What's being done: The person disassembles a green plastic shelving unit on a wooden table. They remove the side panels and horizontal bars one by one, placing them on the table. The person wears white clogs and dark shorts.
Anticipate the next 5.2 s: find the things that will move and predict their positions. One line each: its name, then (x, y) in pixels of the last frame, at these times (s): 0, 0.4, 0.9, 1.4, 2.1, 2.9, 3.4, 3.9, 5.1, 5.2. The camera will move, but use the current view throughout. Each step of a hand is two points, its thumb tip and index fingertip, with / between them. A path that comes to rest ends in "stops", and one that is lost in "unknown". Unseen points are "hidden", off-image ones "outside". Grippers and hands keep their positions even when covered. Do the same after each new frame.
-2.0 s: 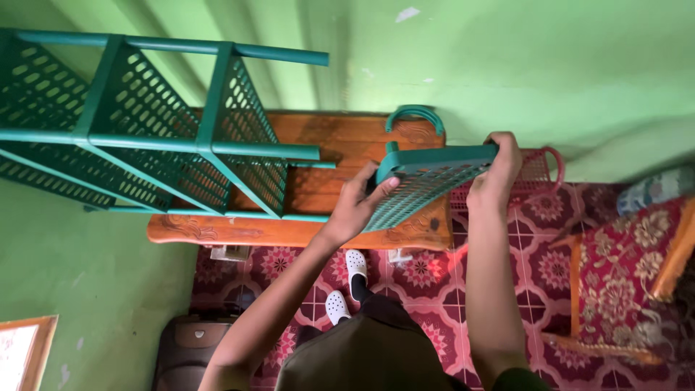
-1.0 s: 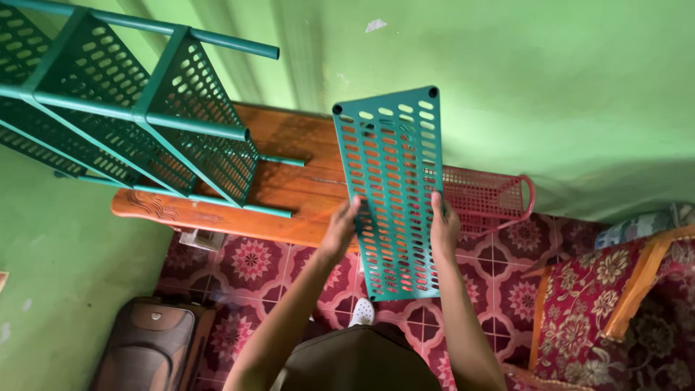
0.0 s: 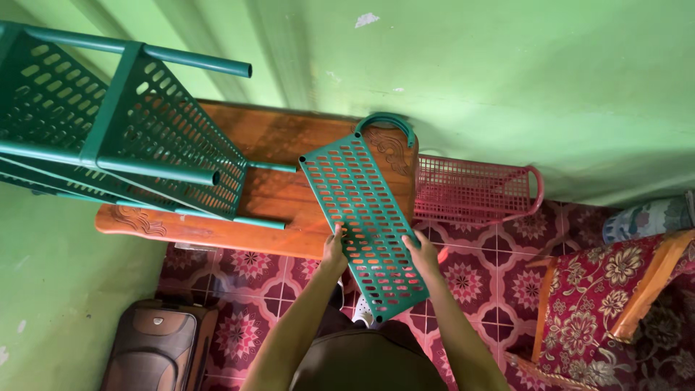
green perforated shelf panel: (365, 226) (379, 234) (376, 227) (382, 223) (381, 216) (388, 198) (384, 196) (381, 194) (380, 186) (380, 186)
green plastic shelving unit: (81, 128) (81, 128) (81, 128) (81, 128) (81, 128) (81, 128) (81, 128) (81, 128) (30, 131) (36, 128)
short green plastic tube: (159, 171) (159, 171) (159, 171) (159, 171) (159, 171) (159, 171) (159, 171) (159, 171) (165, 150) (173, 146)
left hand: (338, 223)/(349, 226) (352, 229)/(356, 228) (346, 231)/(348, 227) (353, 220)/(358, 218) (357, 225)/(354, 220) (350, 209)/(359, 208) (352, 208)/(359, 205) (344, 225)/(352, 236) (117, 162)/(82, 126) (120, 154)/(101, 123)
right hand: (403, 236)/(407, 232) (410, 248)/(411, 246) (403, 242)/(406, 240) (405, 246)/(410, 242) (401, 245)/(410, 226) (408, 236)/(419, 218) (404, 227)/(413, 209) (389, 229)/(394, 241) (128, 165)/(116, 138) (126, 159)/(115, 131)

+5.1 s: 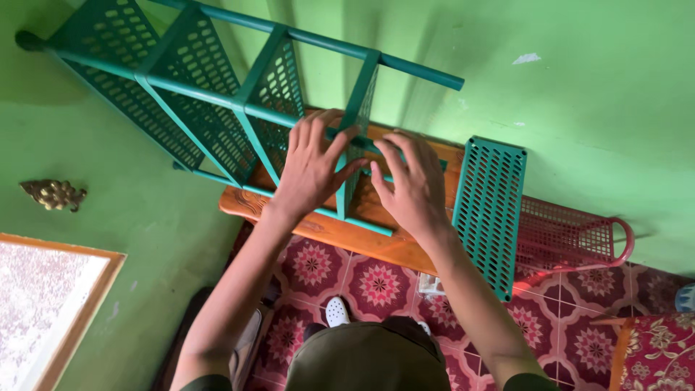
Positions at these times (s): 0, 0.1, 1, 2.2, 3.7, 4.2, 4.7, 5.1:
short green plastic tube: (402, 155) (404, 153) (410, 146) (421, 223) (442, 192) (461, 195) (451, 191) (451, 191)
left hand: (363, 159)/(355, 126) (363, 152)/(359, 125) (370, 142)/(356, 125) (407, 258)/(408, 246) (438, 213)/(437, 195) (453, 213)/(451, 205) (418, 197)/(418, 204) (411, 176)/(408, 181)
right hand: (374, 163)/(380, 141) (368, 157)/(374, 134) (366, 144)/(386, 135) (421, 208)/(416, 215) (440, 206)/(435, 200) (451, 212)/(450, 209) (452, 201)/(448, 209) (429, 188)/(435, 202)

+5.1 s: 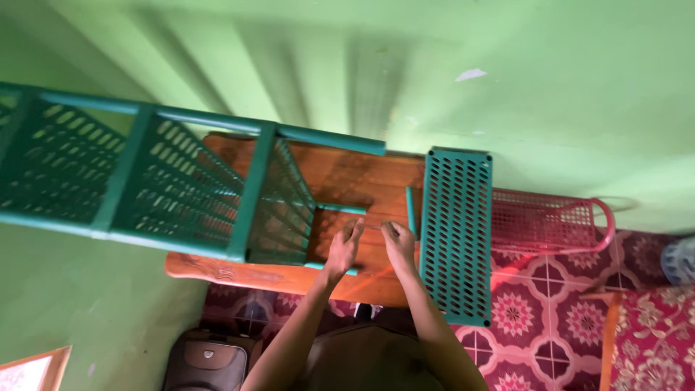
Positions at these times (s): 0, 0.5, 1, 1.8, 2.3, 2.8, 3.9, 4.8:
green plastic shelving unit: (157, 190) (157, 190) (157, 190) (120, 183) (112, 173) (151, 187) stops
short green plastic tube: (331, 139) (331, 139) (326, 145) (340, 144) (330, 149) (349, 198) (394, 232) (401, 208)
left hand: (360, 219)/(360, 220) (333, 225)/(329, 222) (300, 204)/(287, 187) (269, 174)/(275, 123) (288, 170)/(296, 122) (348, 261)/(330, 194) (393, 255)/(390, 249) (399, 233)/(398, 217)
right hand: (384, 221)/(392, 235) (347, 202)/(347, 200) (320, 155)/(313, 133) (287, 144)/(305, 136) (302, 147)/(324, 156) (358, 186)/(355, 175) (399, 241)/(399, 230) (398, 233)/(403, 220)

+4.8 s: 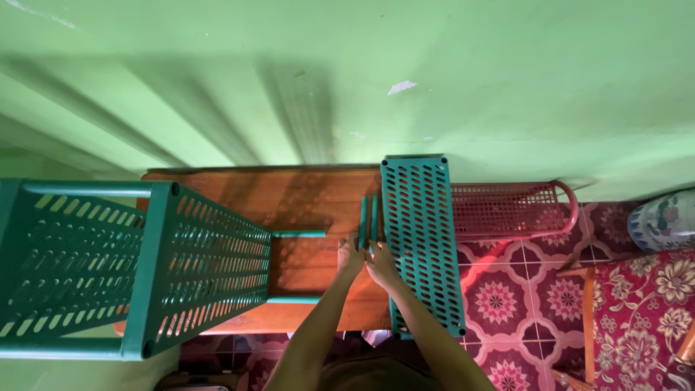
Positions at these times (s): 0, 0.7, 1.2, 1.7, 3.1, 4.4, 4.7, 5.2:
green plastic shelving unit: (98, 269) (98, 269) (98, 269) (98, 269) (71, 258) (182, 265) (180, 267) (175, 272)
short green plastic tube: (363, 223) (370, 211) stops
short green plastic tube: (299, 234) (299, 234) (299, 234) (299, 234) (295, 294) hidden hidden hidden
left hand: (364, 249)/(361, 232) (371, 243)/(373, 222) (337, 243)/(338, 250) (276, 294)/(285, 296) (169, 303)/(149, 304) (230, 250)/(223, 246) (228, 250)/(220, 245) (228, 320)/(212, 299)
right hand: (363, 250)/(366, 236) (368, 247)/(375, 232) (357, 248)/(363, 251) (304, 278)/(303, 263) (256, 296)/(264, 288) (289, 257)/(302, 254) (288, 255)/(299, 257) (282, 296)/(310, 273)

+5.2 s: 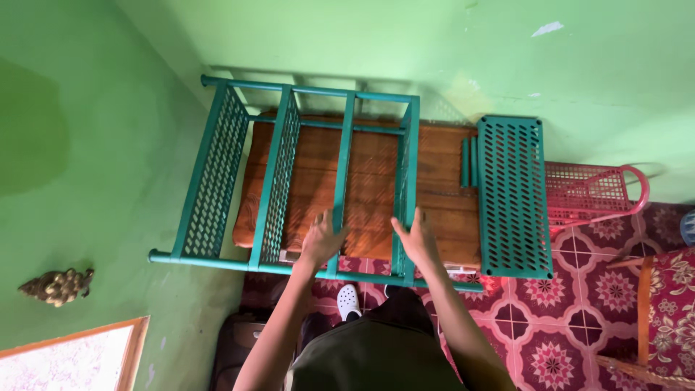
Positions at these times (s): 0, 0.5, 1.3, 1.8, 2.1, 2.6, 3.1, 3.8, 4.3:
green plastic shelving unit: (304, 182) (306, 180) (305, 203) (299, 195) (299, 179) (286, 150) (259, 126) (243, 131) (224, 126)
short green plastic tube: hidden (457, 289) (456, 327) (481, 326) (499, 291) (522, 215) (490, 143) (457, 139) (450, 148)
left hand: (347, 229)/(330, 212) (351, 267)/(329, 266) (347, 296)/(320, 289) (358, 291)/(342, 282) (363, 256)/(336, 245) (361, 186)/(344, 201) (311, 109)/(295, 121) (274, 109)/(249, 109) (392, 151)/(383, 109)
right hand: (394, 216)/(418, 202) (371, 269)/(380, 250) (373, 283)/(380, 267) (392, 266)/(399, 249) (395, 285)/(426, 252) (408, 217)/(454, 172) (373, 148)/(413, 105) (342, 147)/(387, 93) (402, 159)/(419, 135)

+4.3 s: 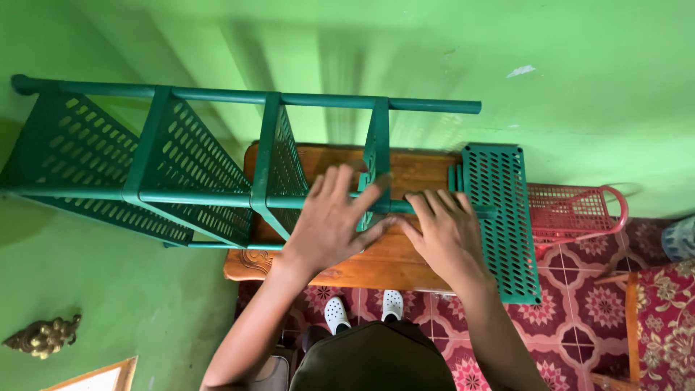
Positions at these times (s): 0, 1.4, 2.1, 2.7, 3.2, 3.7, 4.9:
green plastic shelving unit: (217, 174) (202, 174) (208, 178) stops
short green plastic tube: (443, 210) (435, 219) (463, 235) (454, 230) (455, 248) (461, 243) (490, 243)
left hand: (389, 222)/(379, 184) (402, 223)/(371, 169) (465, 267)/(459, 259) (459, 251)/(452, 243) (467, 263)/(453, 262) (467, 259)/(458, 241) (449, 234)/(435, 253)
right hand: (398, 219)/(413, 198) (408, 218)/(426, 222) (470, 208)/(456, 212) (458, 245)/(457, 233) (464, 251)/(458, 243) (471, 249)/(467, 246) (426, 222)/(435, 225)

